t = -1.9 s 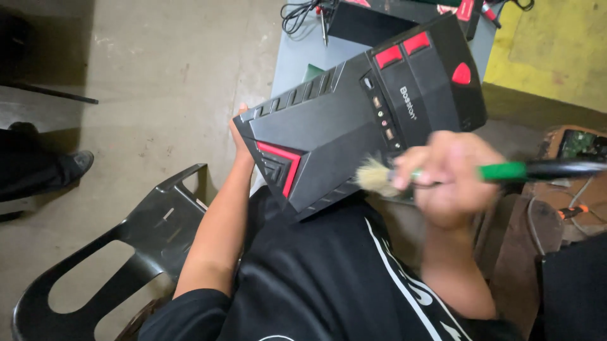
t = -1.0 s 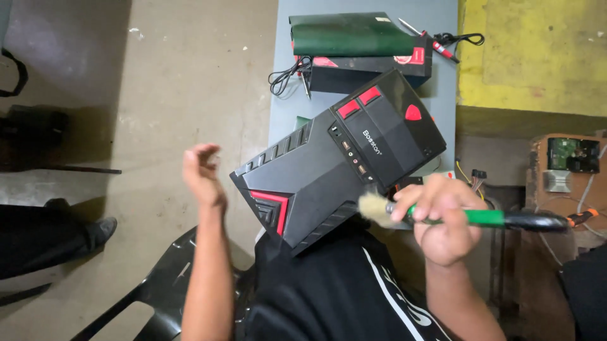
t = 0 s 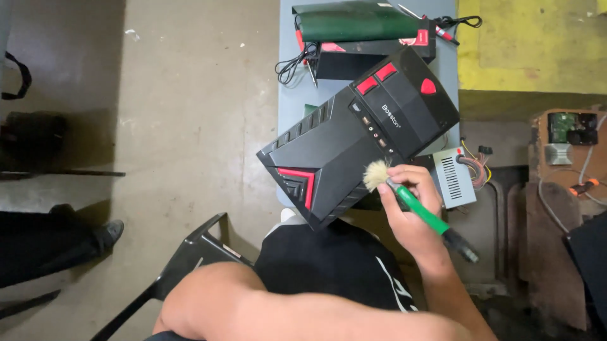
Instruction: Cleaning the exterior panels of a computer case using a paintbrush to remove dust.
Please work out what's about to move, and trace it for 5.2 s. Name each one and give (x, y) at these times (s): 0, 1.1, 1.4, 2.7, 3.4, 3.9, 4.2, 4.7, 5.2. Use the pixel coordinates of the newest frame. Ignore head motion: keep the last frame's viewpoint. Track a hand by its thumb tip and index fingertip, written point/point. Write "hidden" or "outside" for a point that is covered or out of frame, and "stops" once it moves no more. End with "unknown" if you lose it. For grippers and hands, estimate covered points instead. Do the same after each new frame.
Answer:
black and red computer case: (358, 134) (365, 142) (365, 140) (367, 138) (365, 140) (366, 138) (365, 145) (365, 137) (366, 135)
green-handled paintbrush: (417, 207) (457, 195) (466, 196) (451, 200) (366, 205) (457, 229) (480, 200) (395, 204) (410, 220)
left hand: outside/(561, 322) (336, 156)/(311, 122) (336, 153)/(312, 119) (314, 141)/(314, 124) (320, 143)/(313, 125) stops
right hand: (387, 186)/(396, 184) (410, 177)/(410, 176) (416, 175)/(418, 171) (426, 198)/(411, 180) (342, 197)/(365, 192) (406, 218)/(425, 208) (432, 188)/(443, 185) (381, 206)/(376, 199) (385, 219)/(380, 216)

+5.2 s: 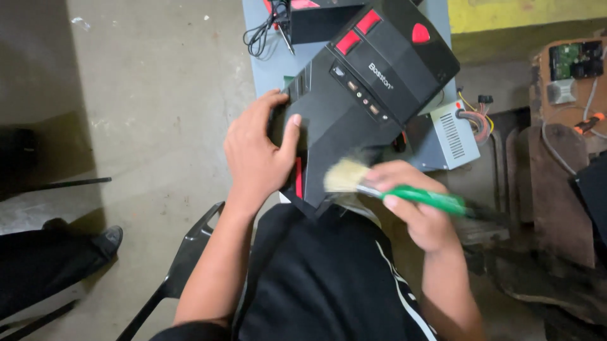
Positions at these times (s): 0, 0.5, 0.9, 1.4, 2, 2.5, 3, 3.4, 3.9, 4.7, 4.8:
green-handled paintbrush: (413, 195) (391, 212) (404, 205) (369, 261) (384, 188) (337, 227) (352, 213) (334, 217) (338, 203) (322, 184) (296, 197)
left hand: (299, 122)/(288, 101) (300, 122)/(290, 102) (247, 130)/(248, 125) (243, 142)/(252, 148) (242, 144)/(244, 149) (245, 143)/(246, 148) (245, 143)/(247, 147) (248, 144)/(247, 146) (248, 145)/(248, 145) (249, 145)/(248, 146) (242, 145)/(248, 146)
right hand: (384, 198)/(379, 195) (368, 207)/(363, 208) (381, 197)/(368, 195) (341, 255)/(343, 260) (349, 185)/(337, 154) (313, 224)/(296, 216) (321, 207)/(299, 188) (307, 218)/(287, 202) (305, 197)/(301, 177) (292, 178)/(277, 173) (274, 184)/(256, 180)

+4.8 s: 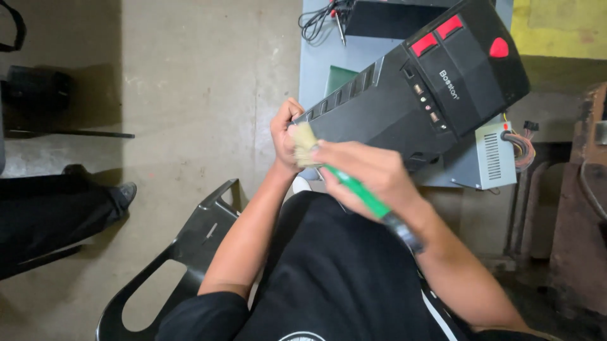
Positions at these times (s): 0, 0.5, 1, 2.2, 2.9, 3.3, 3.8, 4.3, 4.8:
black and red computer case: (410, 104) (408, 105) (410, 106) (405, 107) (406, 99) (407, 99) (408, 90) (411, 93) (403, 94)
green-handled paintbrush: (353, 186) (400, 191) (378, 186) (532, 48) (463, 43) (450, 57) (441, 68) (443, 50) (459, 31)
left hand: (294, 126)/(295, 128) (285, 114)/(296, 130) (292, 116)/(298, 132) (278, 112)/(294, 121) (386, 136)/(374, 143) (385, 135)/(372, 142) (385, 132)/(375, 136) (396, 139)/(385, 134) (410, 179)/(410, 141)
right hand: (331, 168)/(317, 162) (369, 174)/(356, 171) (349, 174)/(332, 177) (515, 36)/(504, 41) (411, 47)/(409, 46) (408, 63)/(408, 55) (405, 66)/(399, 68) (415, 41)/(414, 31) (417, 16)/(410, 41)

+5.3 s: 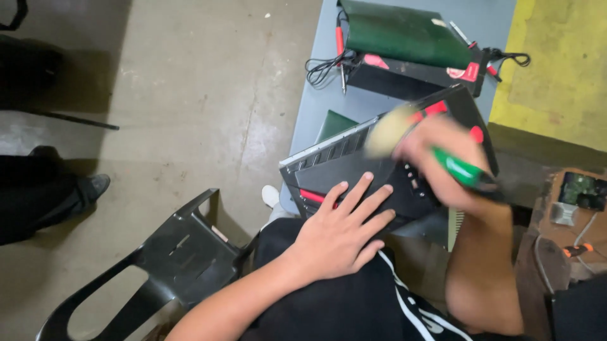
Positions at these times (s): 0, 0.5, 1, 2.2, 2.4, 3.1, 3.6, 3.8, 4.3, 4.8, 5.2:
green-handled paintbrush: (438, 159) (455, 126) (344, 113) (405, 106) (474, 96) (577, 152) (455, 191) (421, 157) (432, 164) (446, 161) (462, 146)
right hand: (422, 134)/(412, 143) (407, 115)/(397, 98) (317, 129)/(325, 137) (384, 116)/(390, 108) (418, 119)/(414, 116) (531, 139)/(508, 179) (434, 173)/(435, 174) (401, 151)/(402, 154) (406, 166)/(417, 180) (419, 157)/(425, 176) (429, 125)/(428, 119)

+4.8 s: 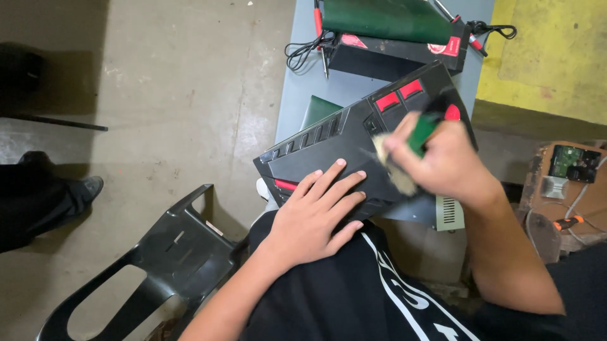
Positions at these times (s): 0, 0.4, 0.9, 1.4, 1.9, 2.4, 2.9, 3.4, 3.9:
black and red computer case: (368, 152) (370, 162) (366, 154) (366, 149) (365, 147) (377, 156) (375, 159) (379, 155) (380, 155)
green-handled paintbrush: (416, 140) (427, 122) (418, 140) (453, 158) (475, 178) (451, 212) (456, 158) (496, 230) (493, 169)
left hand: (362, 221)/(361, 196) (362, 230)/(366, 199) (362, 223)/(364, 194) (363, 220)/(361, 193) (349, 138)/(323, 103) (358, 152)/(341, 112) (356, 153)/(337, 110) (358, 147)/(341, 110) (359, 149)/(342, 111)
right hand: (389, 138)/(397, 157) (391, 102)/(392, 97) (397, 139)/(406, 142) (427, 157)/(435, 167) (445, 176)/(441, 170) (427, 215)/(420, 207) (423, 147)/(424, 131) (466, 228)/(459, 229) (460, 168)/(462, 176)

